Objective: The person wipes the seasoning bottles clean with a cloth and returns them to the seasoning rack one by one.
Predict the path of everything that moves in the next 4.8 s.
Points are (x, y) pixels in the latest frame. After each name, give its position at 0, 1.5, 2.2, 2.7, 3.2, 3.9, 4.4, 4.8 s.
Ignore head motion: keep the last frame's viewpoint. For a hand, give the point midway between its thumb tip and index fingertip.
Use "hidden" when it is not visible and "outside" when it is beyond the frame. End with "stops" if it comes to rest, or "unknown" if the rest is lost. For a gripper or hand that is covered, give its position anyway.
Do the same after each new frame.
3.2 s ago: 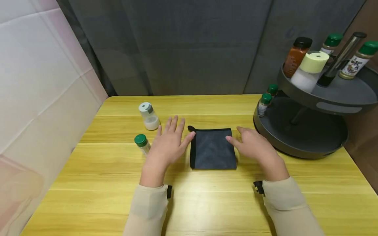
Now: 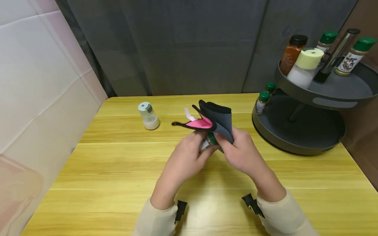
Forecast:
gray and pink cloth with black trim: (217, 122) (219, 125) (222, 125) (223, 126) (219, 126) (219, 122) (221, 123) (223, 130)
small green-capped seasoning bottle: (208, 142) (205, 137) (210, 140) (208, 137) (207, 138) (211, 139) (208, 138) (205, 135)
right hand: (206, 130) (208, 137) (211, 138) (209, 136) (210, 140) (209, 136) (211, 138) (209, 135)

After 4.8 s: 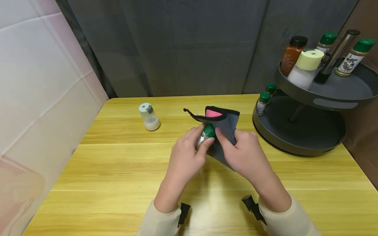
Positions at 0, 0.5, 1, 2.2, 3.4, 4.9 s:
small green-capped seasoning bottle: (206, 136) (212, 139) (210, 138) (210, 139) (211, 143) (206, 128)
left hand: (203, 135) (208, 136) (206, 135) (208, 138) (209, 142) (203, 123)

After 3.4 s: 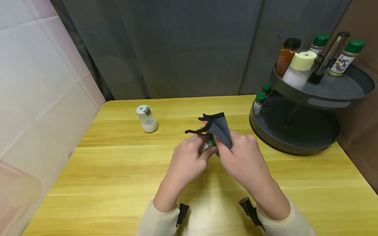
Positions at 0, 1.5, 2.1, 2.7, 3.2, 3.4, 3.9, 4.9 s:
gray and pink cloth with black trim: (218, 129) (220, 135) (223, 130) (222, 126) (226, 126) (221, 131) (225, 126) (219, 136)
small green-capped seasoning bottle: (209, 144) (203, 128) (205, 131) (204, 131) (208, 134) (203, 132) (206, 133) (202, 128)
left hand: (207, 142) (201, 124) (202, 125) (200, 123) (202, 125) (199, 123) (203, 126) (200, 120)
right hand: (208, 141) (203, 135) (207, 130) (208, 128) (212, 126) (206, 133) (210, 127) (203, 135)

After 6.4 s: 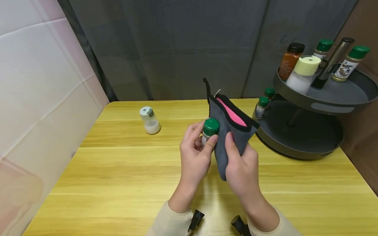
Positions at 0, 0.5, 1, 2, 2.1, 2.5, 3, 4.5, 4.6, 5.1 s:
gray and pink cloth with black trim: (230, 131) (225, 137) (221, 140) (227, 131) (226, 132) (223, 139) (222, 140) (229, 128) stops
right hand: (215, 133) (212, 133) (206, 137) (216, 128) (213, 131) (209, 134) (208, 137) (215, 129) (213, 132) (216, 129)

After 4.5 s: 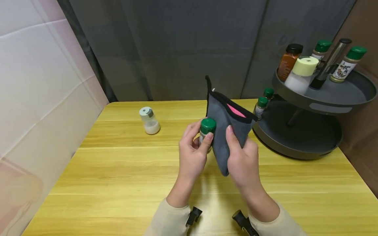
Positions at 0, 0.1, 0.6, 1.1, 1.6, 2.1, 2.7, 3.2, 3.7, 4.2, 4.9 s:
gray and pink cloth with black trim: (228, 128) (226, 130) (229, 130) (222, 135) (217, 142) (218, 138) (218, 138) (220, 132) (225, 128) (220, 140) (225, 131)
right hand: (214, 129) (212, 132) (215, 129) (208, 133) (203, 135) (203, 137) (203, 137) (206, 133) (211, 129) (206, 137) (211, 128)

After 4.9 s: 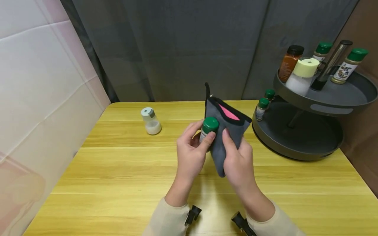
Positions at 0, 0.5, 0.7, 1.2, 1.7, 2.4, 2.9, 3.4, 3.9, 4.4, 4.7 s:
gray and pink cloth with black trim: (226, 131) (220, 136) (223, 131) (229, 127) (223, 133) (226, 129) (229, 129) (221, 138) (217, 144) (230, 127) (220, 136)
left hand: (204, 126) (200, 124) (201, 123) (204, 124) (201, 125) (203, 124) (207, 126) (201, 123) (198, 119) (204, 128) (201, 125)
right hand: (212, 128) (208, 131) (210, 131) (215, 126) (212, 126) (215, 125) (219, 125) (208, 131) (203, 138) (220, 126) (208, 134)

